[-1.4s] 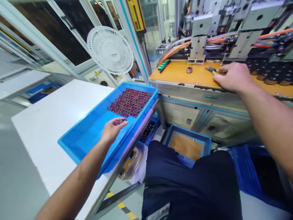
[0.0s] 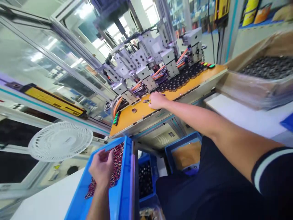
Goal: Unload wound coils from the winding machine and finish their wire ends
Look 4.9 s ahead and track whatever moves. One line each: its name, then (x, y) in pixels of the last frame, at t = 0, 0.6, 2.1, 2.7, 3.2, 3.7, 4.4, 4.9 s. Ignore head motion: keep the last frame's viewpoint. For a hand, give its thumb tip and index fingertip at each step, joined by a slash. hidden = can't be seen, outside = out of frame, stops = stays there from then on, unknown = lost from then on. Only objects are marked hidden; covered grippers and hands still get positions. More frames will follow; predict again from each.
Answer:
copper-wound stator coil: (134, 111) (130, 109) (176, 193) (176, 193) (185, 190) (189, 195) (191, 200) (192, 201)
left hand: (114, 149)/(108, 149) (137, 107)/(127, 104) (182, 200)/(158, 197) (182, 198)/(159, 186) (191, 203)/(181, 185) (192, 204)/(185, 189) (194, 206)/(188, 190) (195, 211)/(188, 195)
right hand: (148, 105)/(151, 101) (143, 103)/(144, 90) (183, 202)/(192, 195) (184, 191)/(193, 192) (184, 193)/(194, 193) (191, 186)/(200, 186) (182, 184)/(191, 181) (192, 192)/(195, 198)

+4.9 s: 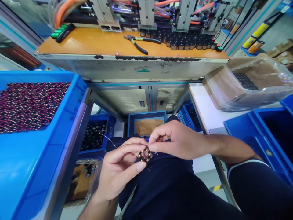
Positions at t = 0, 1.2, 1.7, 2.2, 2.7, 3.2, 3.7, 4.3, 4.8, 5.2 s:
copper-wound stator coil: (145, 155) (141, 161) (146, 163) (145, 158) (147, 148) (143, 167) (135, 163) (136, 152) (138, 141) (143, 147)
left hand: (145, 163)/(145, 150) (148, 174)/(145, 153) (148, 179)/(150, 156) (152, 165)/(149, 150) (148, 159)/(144, 149) (136, 168)/(150, 161) (113, 194)/(119, 159) (125, 178)/(122, 167) (138, 155)/(134, 146) (140, 146)/(154, 145)
right hand: (150, 147)/(150, 153) (157, 165)/(159, 170) (155, 167)/(154, 159) (153, 156)/(153, 155) (156, 147)/(153, 151) (150, 162)/(148, 168) (149, 154)/(146, 159) (149, 145)/(147, 149) (148, 139)/(148, 142) (149, 142)/(151, 146)

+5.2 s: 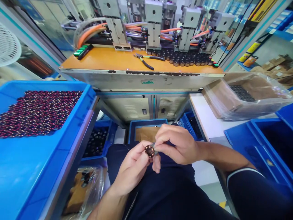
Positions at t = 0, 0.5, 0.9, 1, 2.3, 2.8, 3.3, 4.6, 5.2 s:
copper-wound stator coil: (150, 152) (148, 146) (147, 145) (147, 145) (144, 143) (143, 145) (129, 141) (128, 138) (133, 141)
green and black wire cutters: (144, 59) (144, 59) (144, 59) (144, 59) (144, 59) (144, 59) (144, 59) (155, 150) (155, 150)
left hand: (147, 151)/(159, 151) (148, 151)/(139, 146) (149, 152)/(142, 144) (148, 151)/(142, 143) (146, 148)/(145, 140) (143, 153)/(145, 146) (130, 149)/(129, 143) (128, 145)/(128, 139) (131, 147)/(132, 142)
right hand: (156, 147)/(157, 151) (157, 140)/(159, 145) (148, 150)/(149, 149) (148, 152)/(145, 149) (164, 133)/(165, 139) (148, 142)/(155, 145) (145, 69)/(150, 73) (164, 162)/(147, 145) (164, 162)/(147, 145)

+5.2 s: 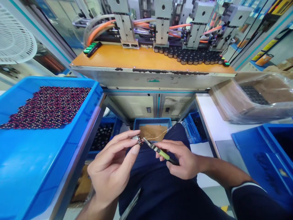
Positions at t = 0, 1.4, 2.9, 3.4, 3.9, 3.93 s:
green and black wire cutters: (159, 151) (164, 152) (159, 153) (159, 153) (161, 142) (160, 141)
left hand: (136, 146)/(137, 142) (140, 147)/(133, 141) (138, 151)/(130, 145) unknown
right hand: (168, 164)/(152, 145) (178, 169)/(156, 147) (174, 171)/(149, 152) (172, 171)/(149, 153) (170, 158)/(152, 145) (170, 156)/(152, 144)

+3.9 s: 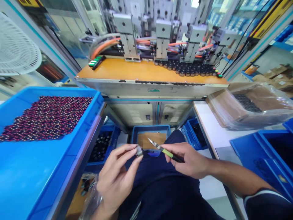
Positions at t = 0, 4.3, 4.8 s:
left hand: (138, 156)/(136, 150) (245, 96)/(242, 93) unknown

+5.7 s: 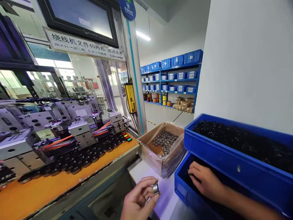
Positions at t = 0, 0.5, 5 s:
bare metal stator core: (156, 188) (169, 217) outside
left hand: (159, 193)/(156, 183) outside/(170, 205) outside/(166, 214)
right hand: (192, 175)/(187, 178) (177, 218)/outside outside

